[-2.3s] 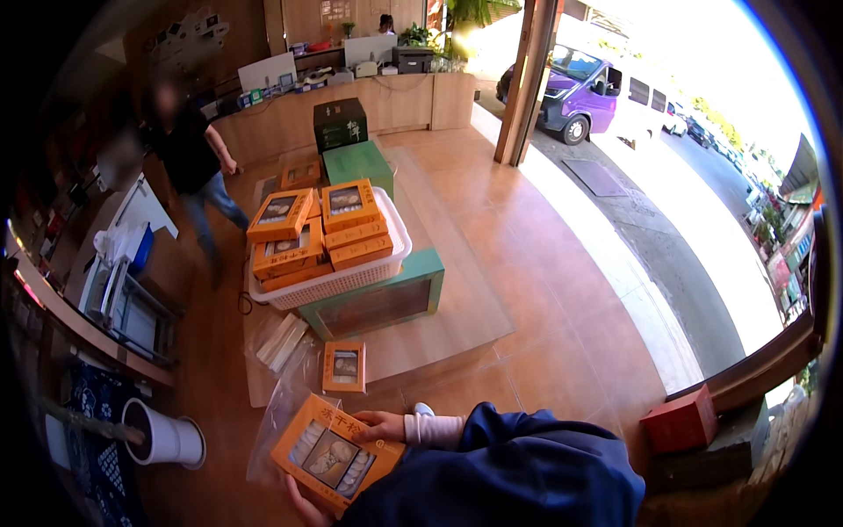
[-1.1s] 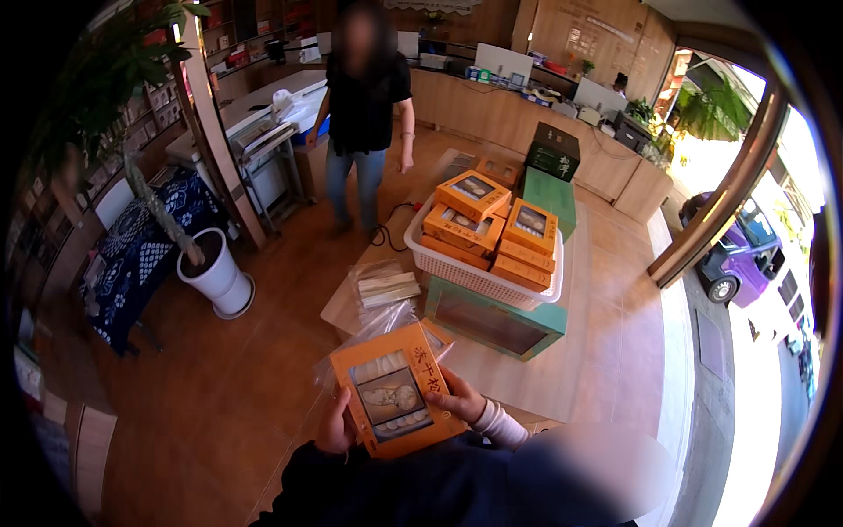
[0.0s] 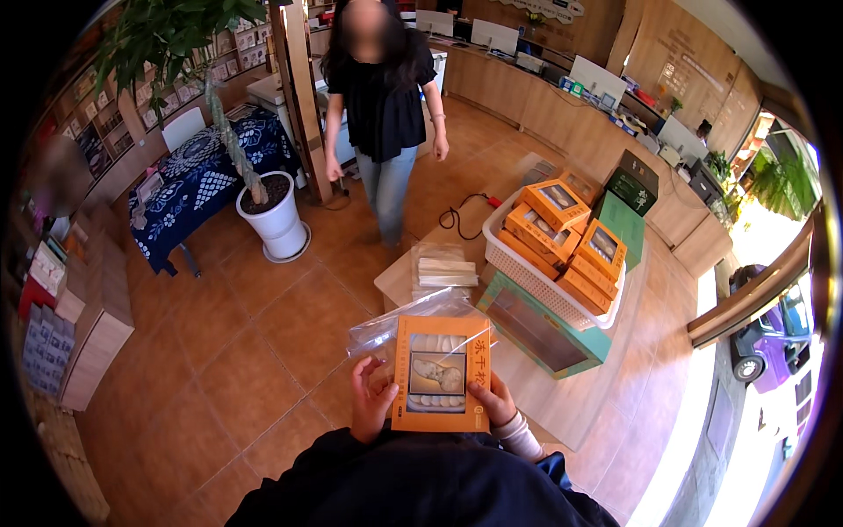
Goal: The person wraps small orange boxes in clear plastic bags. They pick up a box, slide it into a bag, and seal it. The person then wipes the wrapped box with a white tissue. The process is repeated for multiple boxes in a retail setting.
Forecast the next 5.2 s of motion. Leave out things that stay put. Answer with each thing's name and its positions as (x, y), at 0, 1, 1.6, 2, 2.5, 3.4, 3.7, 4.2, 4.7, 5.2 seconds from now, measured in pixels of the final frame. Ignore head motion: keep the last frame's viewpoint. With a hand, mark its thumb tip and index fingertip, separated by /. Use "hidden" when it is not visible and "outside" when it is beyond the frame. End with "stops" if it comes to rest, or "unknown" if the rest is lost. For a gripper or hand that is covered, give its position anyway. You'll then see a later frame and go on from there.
orange box with window: (441, 374) (426, 364) (419, 370) (425, 366) (403, 375) (415, 371) (417, 376) (415, 364) (432, 345) (411, 334)
clear plastic bag: (402, 327) (430, 311) (409, 314) (399, 306) (383, 319) (389, 306) (373, 312) (351, 314) (358, 322) (352, 339)
left hand: (394, 384)/(375, 361) (361, 350)/(359, 353) (332, 325)/(336, 329) (357, 347)/(350, 333) (333, 325)/(331, 317) (345, 310)/(342, 304) (332, 306)/(332, 303) (359, 325)/(356, 319) (380, 348)/(381, 339) (374, 372)/(370, 363)
right hand: (472, 385)/(466, 369) (447, 373)/(455, 357) (451, 373)/(437, 366) (457, 366)/(438, 363) (443, 372)/(430, 372) (455, 373)/(437, 371) (455, 374)/(435, 376) (448, 366)/(429, 368) (465, 352)/(449, 354) (440, 332)/(427, 334)

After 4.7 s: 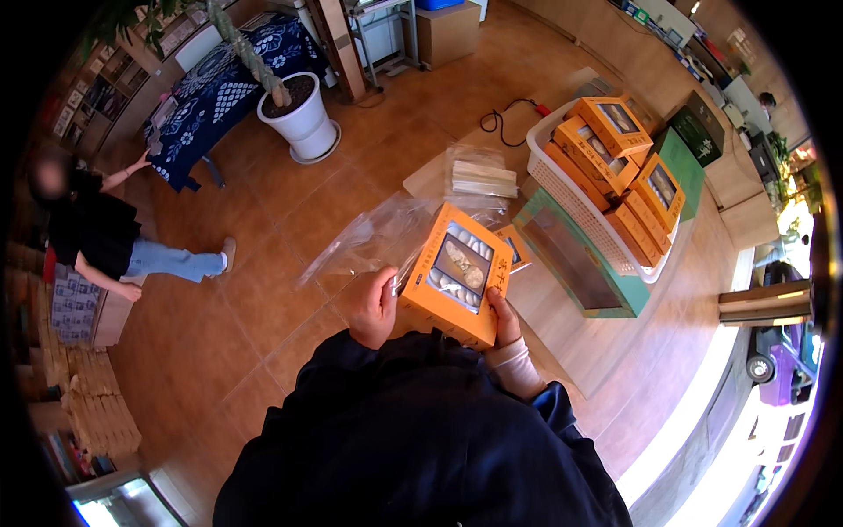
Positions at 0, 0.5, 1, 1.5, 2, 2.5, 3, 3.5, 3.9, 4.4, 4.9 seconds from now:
orange box with window: (456, 274) (434, 256) (296, 238) (231, 207) (192, 182) (184, 159) (167, 158) (163, 152) (169, 140) stops
clear plastic bag: (369, 244) (365, 260) (250, 260) (192, 223) (161, 196) (155, 174) (145, 171) (139, 170) (141, 165) (143, 154) (141, 158)
left hand: (390, 279)/(391, 269) (385, 301)/(380, 291) (255, 296)/(250, 290) (194, 250)/(190, 247) (164, 216)/(162, 217) (153, 189)/(150, 188) (142, 187)/(141, 188) (138, 179)/(136, 180) (141, 165)/(139, 165) stops
right hand: (493, 288)/(475, 286) (468, 258)/(453, 258) (318, 227)/(318, 230) (243, 196)/(248, 202) (203, 164)/(204, 171) (194, 145)/(195, 149) (173, 146)/(176, 151) (167, 141)/(171, 145) (176, 129)/(178, 133) stops

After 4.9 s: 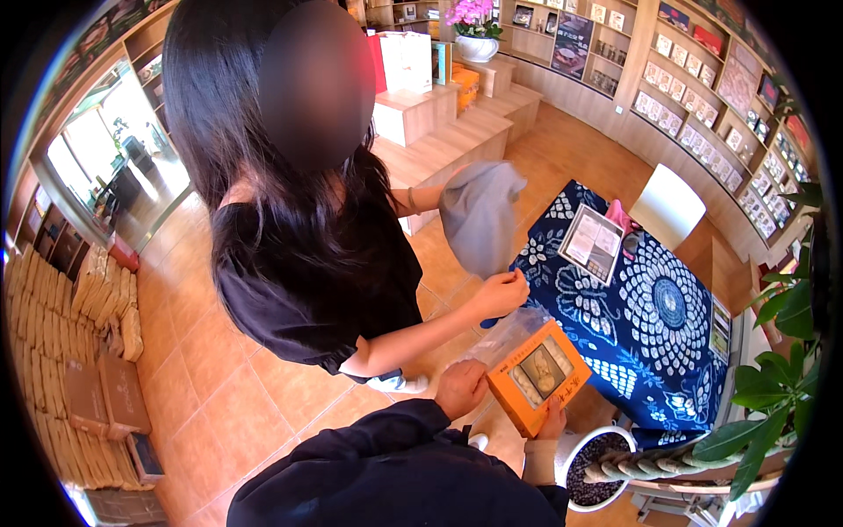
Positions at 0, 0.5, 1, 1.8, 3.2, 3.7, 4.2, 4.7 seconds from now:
orange box with window: (539, 377) (544, 378) (549, 379) (535, 379) (538, 379) (531, 376) (516, 420) (523, 436)
clear plastic bag: (507, 337) (494, 341) (511, 342) (517, 337) (523, 342) (529, 335) (541, 370) (563, 413)
left hand: (484, 376)/(484, 373) (489, 380)/(490, 376) (498, 388)/(498, 382) (475, 369)/(474, 364) (488, 377)/(488, 373) (480, 363)/(475, 368) (489, 381)/(482, 382) (523, 401)/(521, 406)
right hand: (557, 398)/(550, 396) (561, 400)/(556, 394) (564, 399)/(556, 398) (535, 410)/(535, 401) (533, 408)/(533, 402) (522, 421)/(523, 404) (572, 413)/(559, 403) (573, 438)/(568, 431)

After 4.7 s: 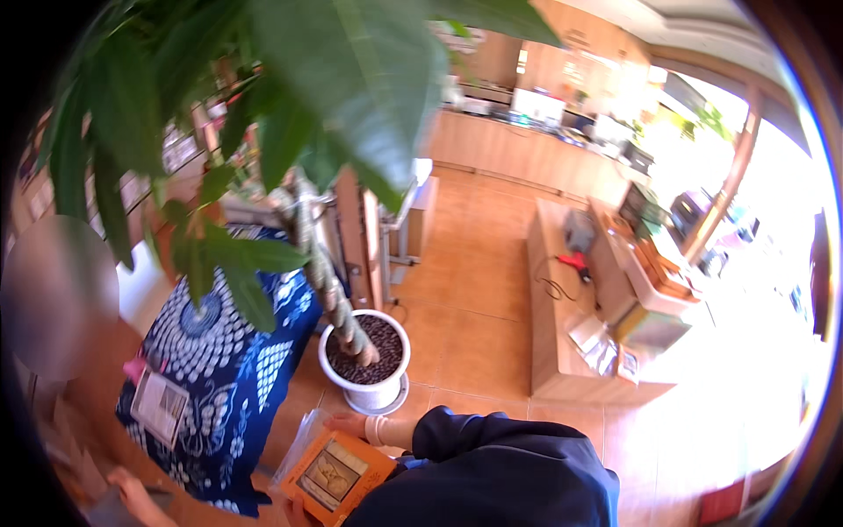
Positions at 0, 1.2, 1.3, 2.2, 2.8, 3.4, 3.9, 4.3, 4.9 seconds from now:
orange box with window: (336, 477) (329, 484) (330, 486) (325, 482) (321, 484) (323, 480) (324, 481) (320, 487) (261, 473)
clear plastic bag: (300, 445) (295, 475) (294, 476) (292, 480) (290, 477) (300, 475) (308, 475) (306, 483) (250, 472)
left hand: (298, 495)/(305, 492) (302, 514)/(304, 508) (302, 515)/(303, 508) (302, 515)/(307, 504) (293, 517)/(298, 506) (293, 508)/(294, 499) (311, 517)/(315, 507) outside/(324, 518) (258, 509)/(254, 498)
right hand: (324, 424)/(322, 426) (326, 438)/(316, 432) (325, 438)/(314, 432) (311, 429)/(305, 440) (317, 434)/(310, 437) (306, 430)/(301, 434) (329, 444)/(327, 449) (337, 452)/(336, 455) (308, 451)/(303, 455)

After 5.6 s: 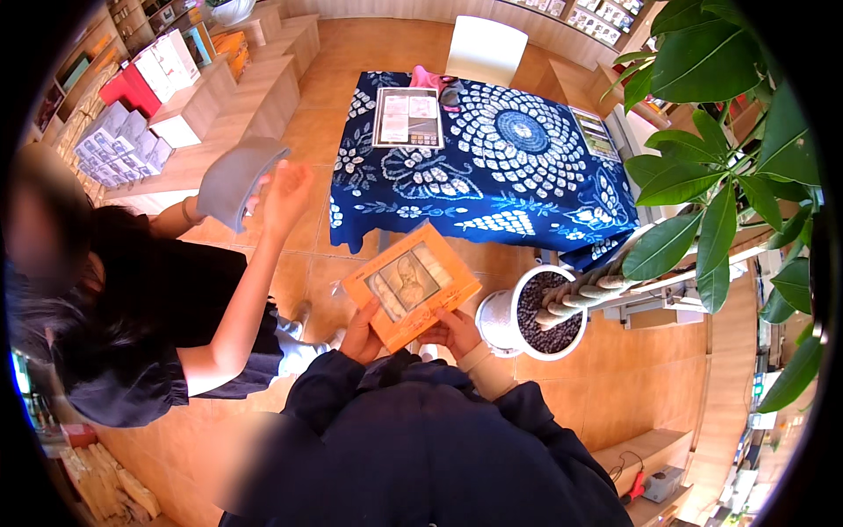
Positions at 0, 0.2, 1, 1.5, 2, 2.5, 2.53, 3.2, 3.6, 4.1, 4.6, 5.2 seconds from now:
orange box with window: (411, 286) (427, 275) (421, 293) (421, 310) (421, 316) (415, 301) (415, 301) (447, 303) (419, 300) (418, 294) (401, 343) (408, 391)
clear plastic bag: (408, 281) (424, 272) (422, 285) (424, 300) (425, 312) (426, 279) (425, 276) (435, 273) (393, 272) (359, 302) (336, 367) (389, 433)
left hand: (375, 296)/(384, 285) (380, 301)/(367, 288) (414, 321)/(412, 317) (419, 331)/(418, 328) (404, 319)/(405, 318) (398, 282)/(405, 281) (399, 281)/(405, 279) (374, 270)/(367, 254) (361, 258)/(366, 258) (350, 259)/(349, 251) (349, 339)/(354, 306) (358, 360)/(374, 366)
right hand: (441, 309)/(430, 309) (448, 302)/(441, 300) (437, 310)/(444, 305) (442, 313)/(446, 310) (452, 298)/(451, 300) (465, 316)/(464, 290) (463, 323)/(463, 294) (494, 264)/(479, 263) (494, 264)/(476, 267) (471, 278)/(452, 288) (480, 315)/(456, 324) (500, 414)/(486, 408)

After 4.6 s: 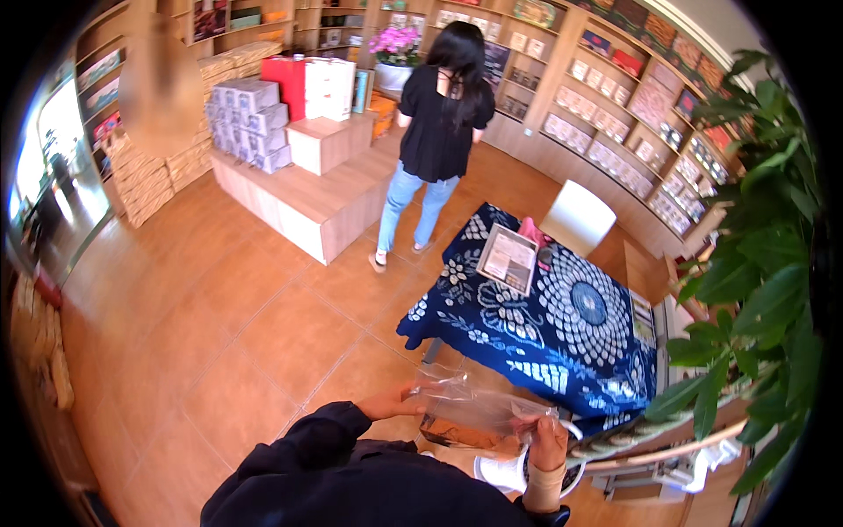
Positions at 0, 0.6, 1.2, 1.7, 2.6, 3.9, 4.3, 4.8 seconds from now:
orange box with window: (464, 428) (448, 466) outside outside outside outside stops
clear plastic bag: (472, 411) (470, 465) outside hidden hidden outside stops
left hand: (426, 409)/(438, 386) (426, 428)/(433, 438) (443, 505)/(453, 501) outside outside outside outside outside
right hand: (546, 419)/(524, 422) (529, 499)/(519, 493) outside unknown

